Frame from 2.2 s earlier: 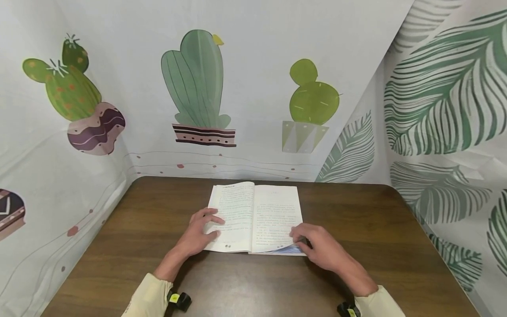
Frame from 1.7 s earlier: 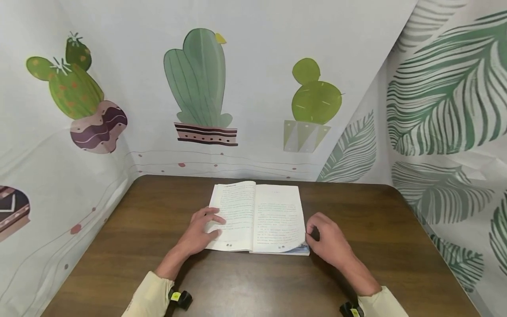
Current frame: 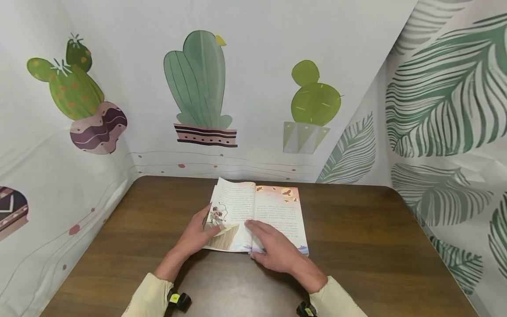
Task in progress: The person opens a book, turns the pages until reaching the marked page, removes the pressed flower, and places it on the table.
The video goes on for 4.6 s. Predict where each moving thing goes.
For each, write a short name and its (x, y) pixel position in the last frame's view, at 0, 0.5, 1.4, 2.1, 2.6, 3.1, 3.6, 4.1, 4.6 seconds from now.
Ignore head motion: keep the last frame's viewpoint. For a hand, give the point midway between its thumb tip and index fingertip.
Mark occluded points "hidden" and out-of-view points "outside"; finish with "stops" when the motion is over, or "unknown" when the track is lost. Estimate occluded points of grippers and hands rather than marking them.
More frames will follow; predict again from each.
left hand: (218, 213) (222, 222) (224, 226) stops
right hand: (250, 238) (255, 241) (258, 250) (271, 251) (290, 246) (303, 241) (301, 232) (275, 235) (253, 236)

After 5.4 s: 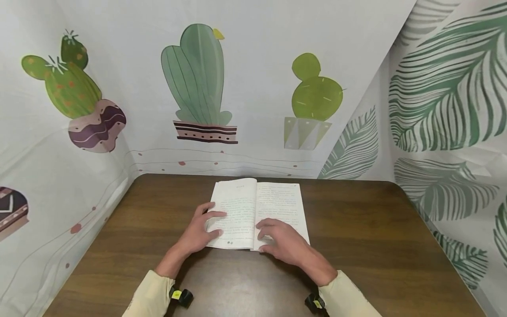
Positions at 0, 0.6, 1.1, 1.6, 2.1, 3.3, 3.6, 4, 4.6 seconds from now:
left hand: (224, 224) (225, 226) (224, 227) (224, 227) (224, 227) (219, 216) (221, 218) stops
right hand: (261, 248) (266, 250) (268, 251) (281, 244) (309, 231) (256, 242) (262, 248) (288, 237) (291, 225)

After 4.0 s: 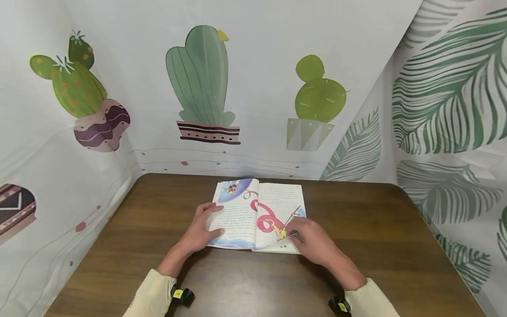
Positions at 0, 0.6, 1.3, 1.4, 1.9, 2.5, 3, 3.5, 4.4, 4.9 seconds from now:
left hand: (224, 219) (224, 221) (219, 210) (221, 215) (226, 222) (227, 223) (227, 224) (227, 224) (226, 215) (217, 209)
right hand: (290, 238) (293, 226) (250, 232) (251, 232) (259, 245) (270, 249) (288, 243) (307, 230) (260, 227) (255, 242)

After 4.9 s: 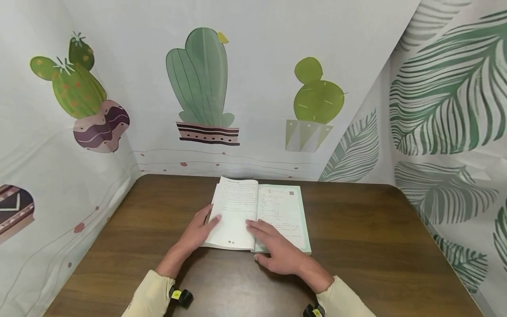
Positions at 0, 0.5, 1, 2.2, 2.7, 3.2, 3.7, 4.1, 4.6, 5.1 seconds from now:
left hand: (216, 210) (219, 215) (219, 216) (220, 217) (221, 218) (222, 214) (214, 207) (219, 216) (224, 223) (224, 224)
right hand: (254, 243) (260, 239) (268, 250) (309, 228) (282, 227) (262, 233) (255, 242) (260, 240) (264, 247) (267, 249)

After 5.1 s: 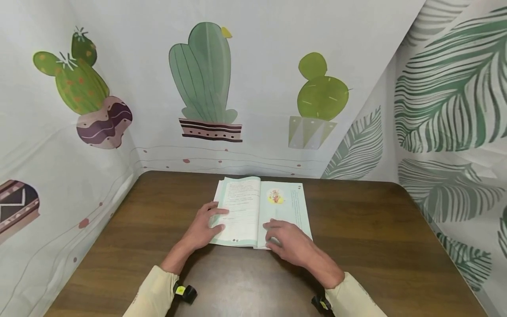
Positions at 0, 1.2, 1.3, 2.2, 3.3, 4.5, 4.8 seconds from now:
left hand: (226, 220) (227, 222) (227, 221) (214, 201) (226, 220) (225, 220) (224, 212)
right hand: (269, 246) (309, 226) (307, 225) (261, 231) (278, 246) (293, 224) (268, 227)

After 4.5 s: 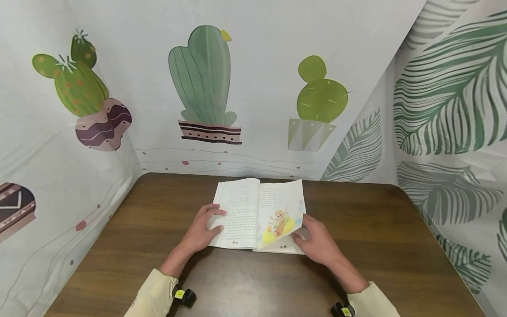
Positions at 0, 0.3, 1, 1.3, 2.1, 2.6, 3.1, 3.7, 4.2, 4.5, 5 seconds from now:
right hand: (292, 226) (268, 229) (255, 234) (261, 241) (271, 250) (289, 244) (308, 233) (253, 233) (256, 237) (261, 247) (266, 251)

